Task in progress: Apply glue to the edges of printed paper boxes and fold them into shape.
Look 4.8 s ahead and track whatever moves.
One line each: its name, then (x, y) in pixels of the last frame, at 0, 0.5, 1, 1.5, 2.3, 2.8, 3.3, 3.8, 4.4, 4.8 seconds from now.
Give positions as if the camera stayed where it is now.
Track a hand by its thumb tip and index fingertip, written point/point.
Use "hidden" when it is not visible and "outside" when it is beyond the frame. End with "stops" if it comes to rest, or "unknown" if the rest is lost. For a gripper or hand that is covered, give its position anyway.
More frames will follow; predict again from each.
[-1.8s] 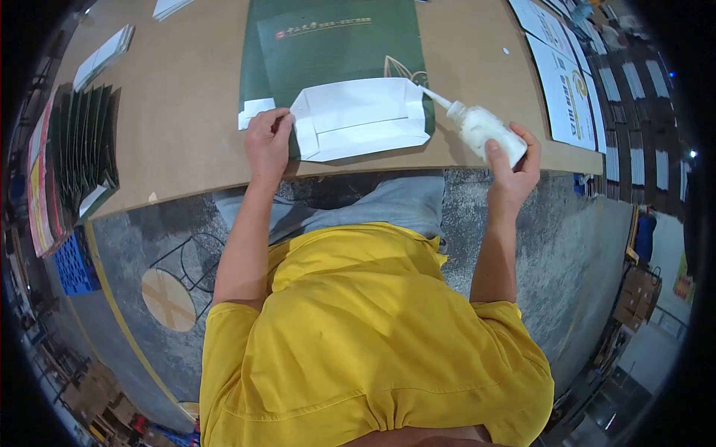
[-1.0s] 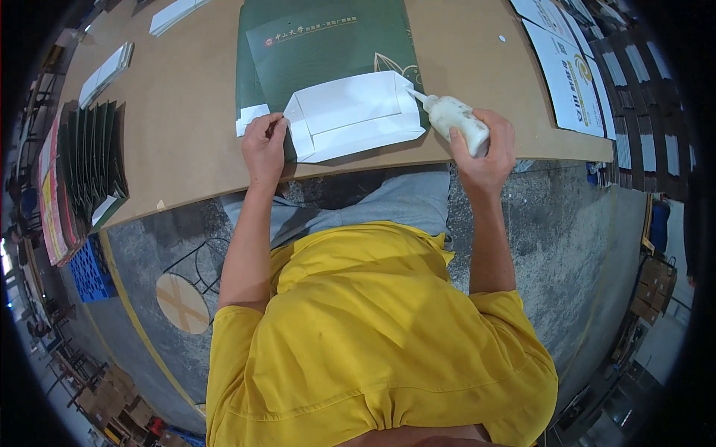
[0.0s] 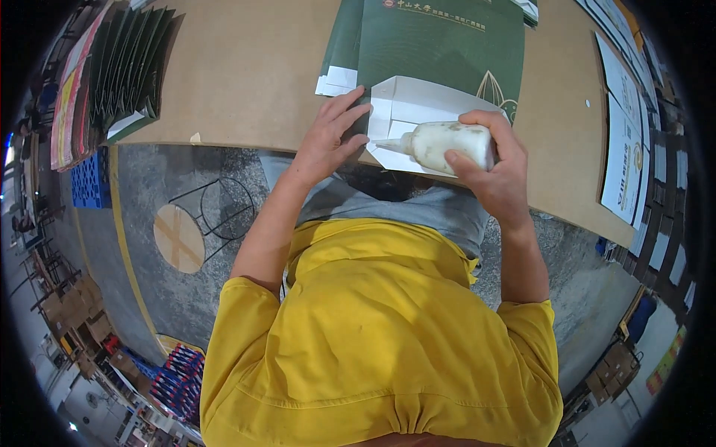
white plastic glue bottle: (447, 145) (430, 144) (440, 157) (461, 169) (516, 188) (537, 199) (551, 193) (541, 197) (589, 197) (566, 173)
right hand: (452, 153)/(466, 122) (438, 152)/(448, 122) (445, 163)/(453, 137) (462, 176)/(472, 150) (509, 195)/(523, 172) (529, 204)/(545, 184) (545, 196)/(563, 181) (534, 200)/(551, 184) (598, 216)/(588, 182) (551, 166)/(567, 163)

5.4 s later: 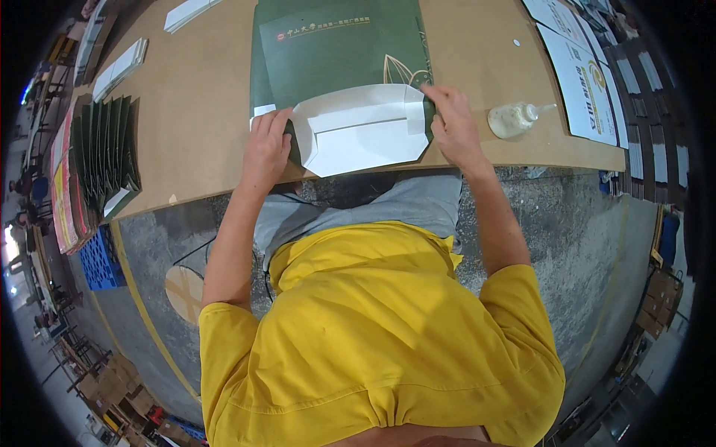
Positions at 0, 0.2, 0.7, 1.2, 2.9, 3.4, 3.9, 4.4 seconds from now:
green printed paper bag: (347, 76) (351, 88) (347, 92) (349, 90) (126, 137) (126, 152) hidden hidden
green printed paper bag: hidden hidden hidden hidden (340, 47) (340, 47) (342, 43) (336, 71)
left hand: (284, 135)/(291, 109) (283, 163)/(294, 137) (313, 176)/(298, 151) (314, 151)/(312, 135) (127, 154)/(120, 143) (213, 132)/(209, 117) (284, 115)/(267, 92) (280, 30)/(269, 26)
right hand: (441, 115)/(432, 86) (442, 146)/(423, 121) (416, 160)/(422, 132) (404, 134)/(423, 121) (142, 152)/(145, 153) (313, 82)/(317, 67) (399, 105)/(401, 88) (421, 129)/(426, 119)

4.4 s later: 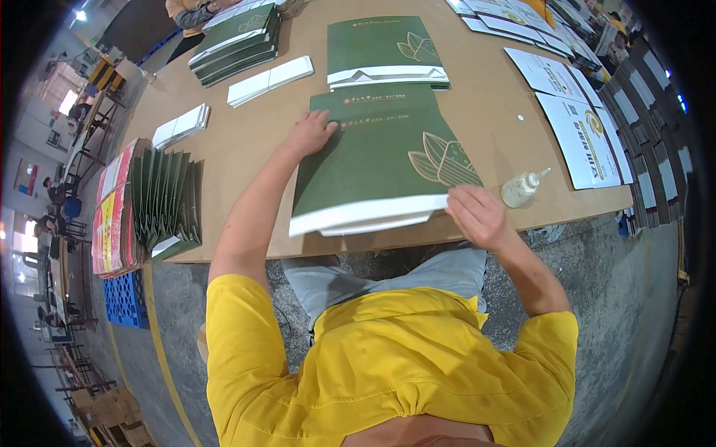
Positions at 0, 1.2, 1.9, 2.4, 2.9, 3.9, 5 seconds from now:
green printed paper bag: (383, 160) (378, 186) (374, 184) (380, 181) (386, 188) (384, 186) (382, 177)
left hand: (336, 121)/(326, 115) (314, 129)/(312, 117) (302, 160)/(304, 166) (318, 153)/(321, 163) (351, 160)/(343, 137) (320, 252)/(332, 230) (321, 237)/(325, 234)
right hand: (451, 207)/(455, 198) (407, 178)/(425, 131) (406, 141)/(435, 131) (421, 132)/(431, 139) (412, 145)/(422, 129) (454, 236)/(442, 218) (457, 209)/(448, 210)

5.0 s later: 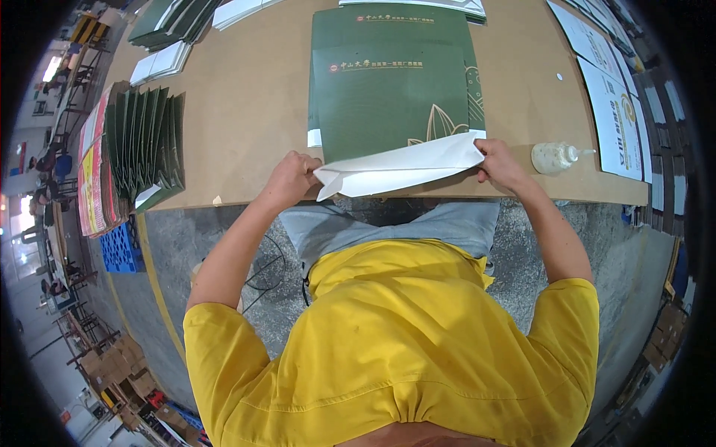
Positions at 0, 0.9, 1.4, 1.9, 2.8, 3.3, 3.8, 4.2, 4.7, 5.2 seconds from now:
left hand: (317, 176)/(321, 172) (320, 175)/(320, 162) (320, 163)/(318, 168) (338, 166)/(327, 165) (454, 166)/(455, 158) (458, 168)/(453, 160) (474, 164)/(472, 159) (457, 161)/(465, 142) (458, 172)/(464, 151) (358, 189)/(347, 150)
right hand: (474, 157)/(463, 156) (349, 174)/(352, 173) (342, 173)/(339, 163) (459, 155)/(454, 142) (487, 144)/(472, 160) (465, 173)/(474, 167) (484, 155)/(488, 159) (479, 150)/(481, 156) (483, 130)/(467, 117) (395, 154)/(441, 116)

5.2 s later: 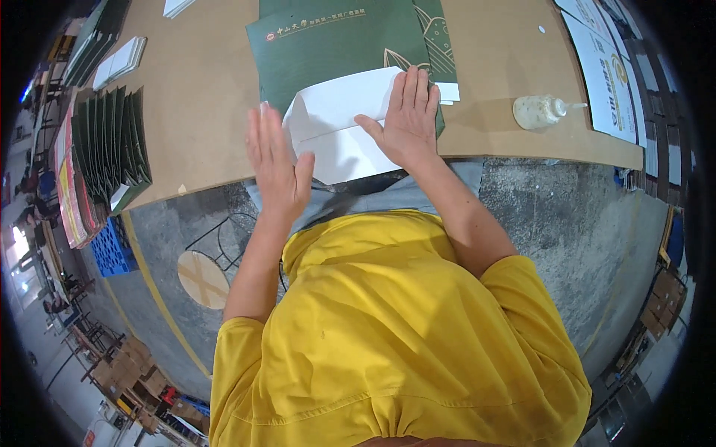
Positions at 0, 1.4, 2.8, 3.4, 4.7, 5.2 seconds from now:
left hand: (317, 159)/(299, 119) (297, 129)/(291, 117) (338, 125)/(338, 114) (341, 132)/(336, 110) (298, 168)/(304, 145) (300, 171)/(305, 156)
right hand: (358, 118)/(405, 73) (427, 102)/(420, 92) (375, 121)/(356, 100) (377, 130)/(360, 111) (425, 167)/(418, 138) (430, 164)/(423, 143)

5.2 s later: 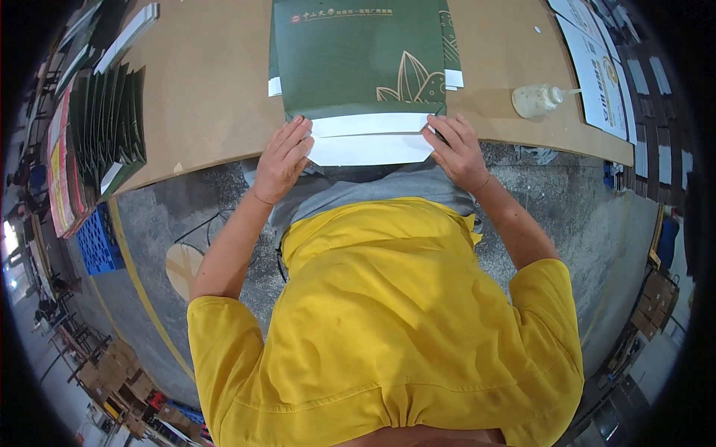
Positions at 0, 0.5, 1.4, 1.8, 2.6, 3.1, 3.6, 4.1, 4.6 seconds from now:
green printed paper bag: (361, 69) (365, 63) (363, 66) (363, 63) (365, 55) (360, 64) (358, 67) (356, 60) (364, 57)
left hand: (304, 154)/(311, 138) (310, 148)/(314, 134) (311, 152)/(309, 137) (317, 127)/(311, 127) (364, 106)/(359, 88) (362, 116)/(358, 78) (345, 110)/(335, 73) (310, 89)/(300, 60) (301, 97)/(296, 88)
right hand: (435, 152)/(429, 130) (439, 143)/(434, 129) (438, 141)/(437, 119) (422, 116)/(427, 105) (398, 105)/(398, 96) (377, 121)/(375, 97) (384, 108)/(395, 63) (415, 80)/(439, 50) (516, 101)/(545, 95)

